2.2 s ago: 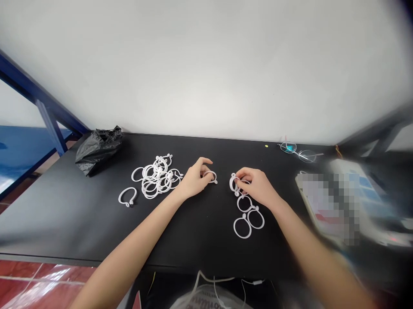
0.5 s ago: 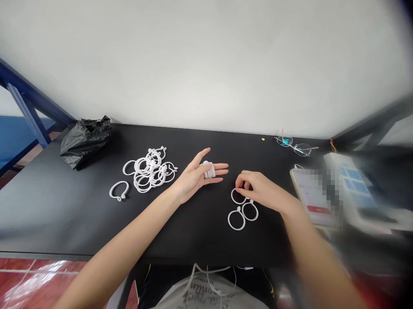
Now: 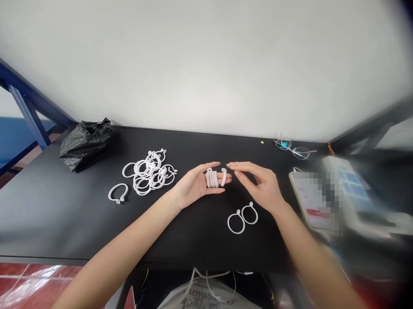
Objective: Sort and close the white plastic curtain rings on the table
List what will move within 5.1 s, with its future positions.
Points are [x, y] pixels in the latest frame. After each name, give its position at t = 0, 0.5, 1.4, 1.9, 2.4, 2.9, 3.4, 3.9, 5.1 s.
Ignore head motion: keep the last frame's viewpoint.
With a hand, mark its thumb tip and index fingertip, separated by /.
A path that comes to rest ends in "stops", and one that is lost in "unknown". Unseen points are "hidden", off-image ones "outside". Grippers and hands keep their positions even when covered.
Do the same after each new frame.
stacked bunch of white curtain rings: [212, 179] [208, 175] [213, 180] [220, 189] [219, 178] [230, 188] [225, 184] [223, 188] [219, 189]
white plastic curtain ring: [236, 223] [235, 196] hidden hidden hidden hidden hidden hidden hidden
white plastic curtain ring: [250, 215] [250, 215] [237, 178] [230, 192] hidden hidden hidden hidden hidden
left hand: [214, 163]/[223, 163] [210, 158]/[216, 159] [213, 159]/[221, 164] [210, 155]/[227, 161] [205, 155]/[235, 180] [252, 242]/[250, 216] unknown
right hand: [239, 172]/[231, 170] [234, 189]/[236, 194] [236, 174]/[237, 178] [231, 183]/[218, 180] [245, 160]/[224, 165] [230, 188]/[212, 182] [232, 187]/[213, 176] [227, 203]/[219, 187] [209, 203]/[210, 202]

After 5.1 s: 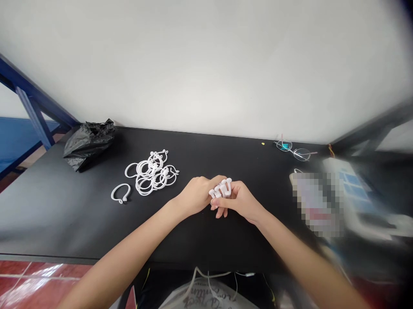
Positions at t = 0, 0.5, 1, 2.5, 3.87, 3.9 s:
stacked bunch of white curtain rings: [221, 190] [220, 190] [219, 192] [216, 194] stops
left hand: [218, 193]/[226, 184] [216, 191]/[217, 191] [218, 192]/[219, 196] [217, 195]/[207, 200] [211, 185]/[214, 191] [211, 186]/[213, 192]
right hand: [211, 204]/[212, 203] [211, 203]/[211, 204] [211, 207]/[214, 213] [218, 198]/[214, 208] [221, 187]/[228, 200] [221, 188]/[228, 200]

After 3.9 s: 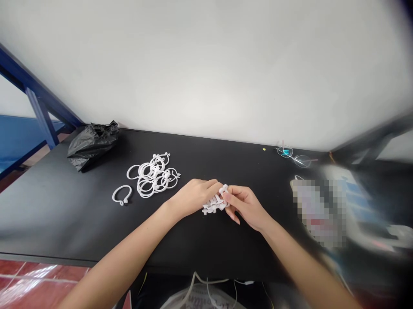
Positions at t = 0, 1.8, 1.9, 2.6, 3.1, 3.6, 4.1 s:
stacked bunch of white curtain rings: [216, 201] [191, 164] [190, 165] [196, 167] [200, 185] [207, 193] [206, 192]
pile of white curtain rings: [154, 176] [154, 176] [154, 176] [154, 176] [154, 176] [158, 172] [176, 178]
left hand: [212, 189]/[214, 196] [202, 162]/[199, 163] [201, 162]/[199, 162] [201, 169]/[203, 167] [195, 184]/[200, 184] [173, 173]/[172, 162] [181, 175]/[181, 159]
right hand: [222, 192]/[228, 205] [192, 230]/[189, 209] unknown

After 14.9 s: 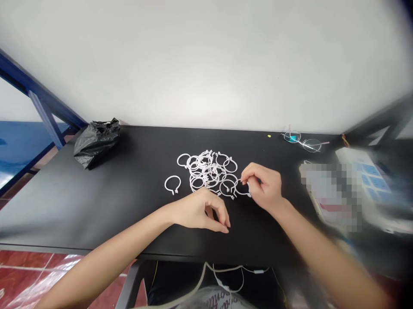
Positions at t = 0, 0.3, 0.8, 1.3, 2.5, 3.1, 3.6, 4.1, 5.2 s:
white plastic curtain ring: [243, 187] [243, 187] [243, 187] [243, 187] [249, 171] [245, 173] [237, 178] [232, 193] [224, 199]
left hand: [229, 234]/[223, 231] [221, 212]/[216, 212] [217, 243]/[216, 253] [211, 228]/[201, 247] [213, 170]/[212, 157] [223, 191]/[221, 194] [221, 187]/[229, 202] [235, 211]/[221, 197] [237, 214]/[233, 189]
right hand: [251, 174]/[245, 184] [250, 170]/[246, 172] [244, 172]/[243, 174] [240, 177]/[241, 178] [248, 166]/[248, 168] [247, 169]/[246, 169] [242, 177]/[239, 177] [242, 199]/[238, 184] [240, 205]/[232, 203]

